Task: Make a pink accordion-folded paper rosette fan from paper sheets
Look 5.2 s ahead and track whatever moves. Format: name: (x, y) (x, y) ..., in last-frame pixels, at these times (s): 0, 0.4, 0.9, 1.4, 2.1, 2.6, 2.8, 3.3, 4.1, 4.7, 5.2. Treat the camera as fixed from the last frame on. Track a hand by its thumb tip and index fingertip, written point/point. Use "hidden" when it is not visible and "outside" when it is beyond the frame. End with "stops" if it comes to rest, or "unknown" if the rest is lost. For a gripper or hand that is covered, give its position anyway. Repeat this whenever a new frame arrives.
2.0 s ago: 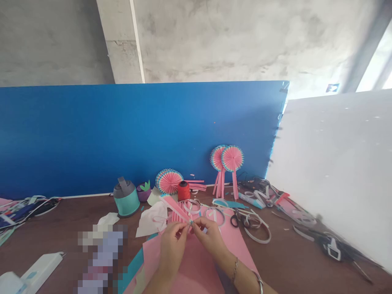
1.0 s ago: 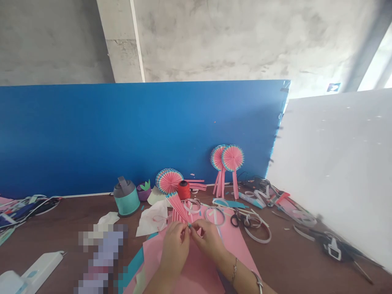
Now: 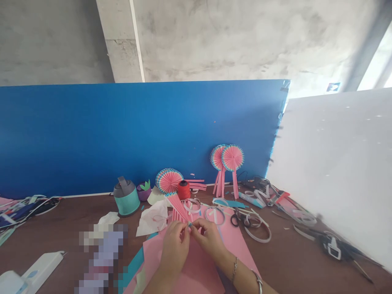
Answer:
pink pleated paper with blue edges: (180, 209) (175, 213) (177, 220) (178, 220) (186, 224) (189, 225) stops
left hand: (186, 227)/(190, 235) (185, 217)/(186, 225) (173, 212)/(174, 216) unknown

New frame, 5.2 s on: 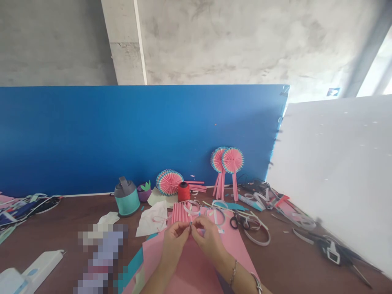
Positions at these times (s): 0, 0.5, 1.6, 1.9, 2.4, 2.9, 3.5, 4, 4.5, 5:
pink pleated paper with blue edges: (190, 226) (163, 200) (160, 200) (167, 203) (180, 211) (185, 211) (186, 210) (187, 210) (178, 207) (168, 205)
pink pleated paper with blue edges: (180, 213) (180, 213) (196, 218) (202, 219) (216, 215) (211, 206) (208, 214) (195, 226) (180, 239) (176, 243)
left hand: (193, 227)/(192, 226) (149, 211)/(147, 210) (144, 213)/(142, 211) (149, 214)/(148, 211) (162, 212)/(160, 213) (170, 212)/(169, 211) (171, 213)/(170, 212) (173, 216)/(170, 217) unknown
right hand: (193, 226)/(192, 230) (231, 200)/(229, 204) unknown

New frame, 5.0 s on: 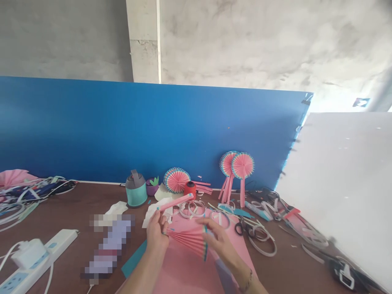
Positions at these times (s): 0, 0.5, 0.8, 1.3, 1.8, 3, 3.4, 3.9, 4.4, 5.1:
pink pleated paper with blue edges: (176, 202) (191, 213) (192, 212) (184, 212) (188, 216) (189, 216) (188, 216) (189, 215) (192, 214) (191, 212)
pink pleated paper with blue edges: (188, 239) (199, 239) (193, 227) (190, 217) (191, 218) (191, 217) (190, 217) (189, 217) (192, 215) (191, 214)
left hand: (163, 206)/(161, 213) (176, 212)/(175, 217) (178, 210)/(178, 213) (184, 213)/(184, 213) (188, 215)/(188, 215) (190, 219)/(189, 217) (189, 217)/(186, 217) (185, 215)/(183, 214) (183, 212)/(180, 213) (178, 210)/(175, 212)
right hand: (200, 237)/(197, 228) (189, 243)/(183, 245) (193, 228)/(190, 230) (191, 219)/(190, 221) (191, 217)/(189, 221) (192, 216)/(190, 221) (191, 218)/(187, 221) (192, 216)/(191, 216) (195, 218)/(192, 214) (200, 216)/(202, 219)

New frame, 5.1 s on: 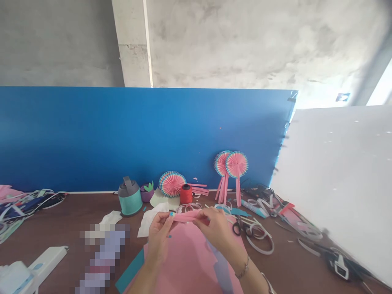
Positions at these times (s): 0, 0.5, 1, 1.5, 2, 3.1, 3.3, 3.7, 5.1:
pink pleated paper with blue edges: (186, 216) (186, 218) (185, 216) (182, 220) (180, 218) (182, 223) (178, 219) (180, 220) (190, 229)
pink pleated paper with blue edges: (186, 218) (186, 219) (185, 218) (182, 220) (180, 219) (182, 223) (178, 220) (180, 221) (190, 229)
left hand: (173, 216)/(170, 217) (172, 216)/(169, 218) (168, 218)/(176, 206) (183, 220)/(187, 219) (177, 217)/(179, 215) unknown
right hand: (196, 219)/(197, 223) (198, 221)/(199, 226) (197, 220)/(198, 225) (193, 221)/(195, 225) (195, 219)/(198, 224) (189, 228)/(188, 225) (192, 225)/(191, 235) (196, 225)/(194, 238) (199, 236)/(198, 229)

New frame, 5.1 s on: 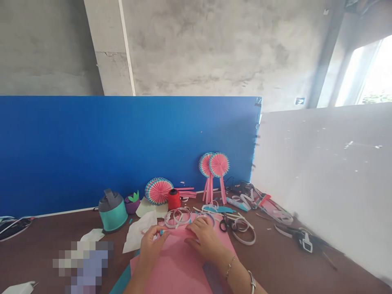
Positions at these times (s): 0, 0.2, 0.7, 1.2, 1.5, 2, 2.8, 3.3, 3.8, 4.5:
pink pleated paper with blue edges: (178, 233) (177, 233) (177, 230) (176, 231) (179, 222) (175, 230) (169, 230) stops
pink pleated paper with blue edges: (178, 234) (177, 234) (177, 231) (176, 232) (179, 224) (175, 231) (169, 231) stops
left hand: (170, 229)/(167, 233) (169, 229)/(166, 231) (168, 228)/(166, 228) (158, 221)/(164, 228) (153, 227)/(164, 219) (160, 223)/(161, 221) (171, 228)/(172, 226) (170, 227)/(171, 230) (175, 233)/(173, 229) (175, 229)/(176, 229)
right hand: (187, 239)/(186, 231) (189, 241)/(189, 234) (193, 230)/(192, 235) (190, 231)/(192, 239) (190, 225)/(190, 233) (186, 236)/(186, 240) (184, 237)/(184, 236) (185, 246)/(182, 227) (188, 235)/(186, 238) (185, 239)/(184, 241)

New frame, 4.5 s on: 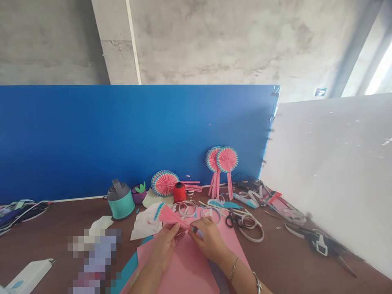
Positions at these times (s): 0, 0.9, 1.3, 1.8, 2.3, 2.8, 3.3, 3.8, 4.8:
left hand: (181, 223)/(182, 222) (177, 219)/(176, 220) (177, 219)/(179, 218) (178, 220)/(180, 218) (174, 218)/(175, 221) (185, 227)/(183, 226) (180, 225)/(179, 226) (174, 219)/(175, 221) (176, 221)/(176, 220)
right hand: (191, 232)/(190, 234) (195, 230)/(192, 231) (190, 240)/(187, 228) (194, 235)/(189, 234) (199, 222)/(192, 221) (191, 233)/(190, 233) (190, 237)/(189, 239) (187, 235)/(188, 243) (217, 206)/(211, 206)

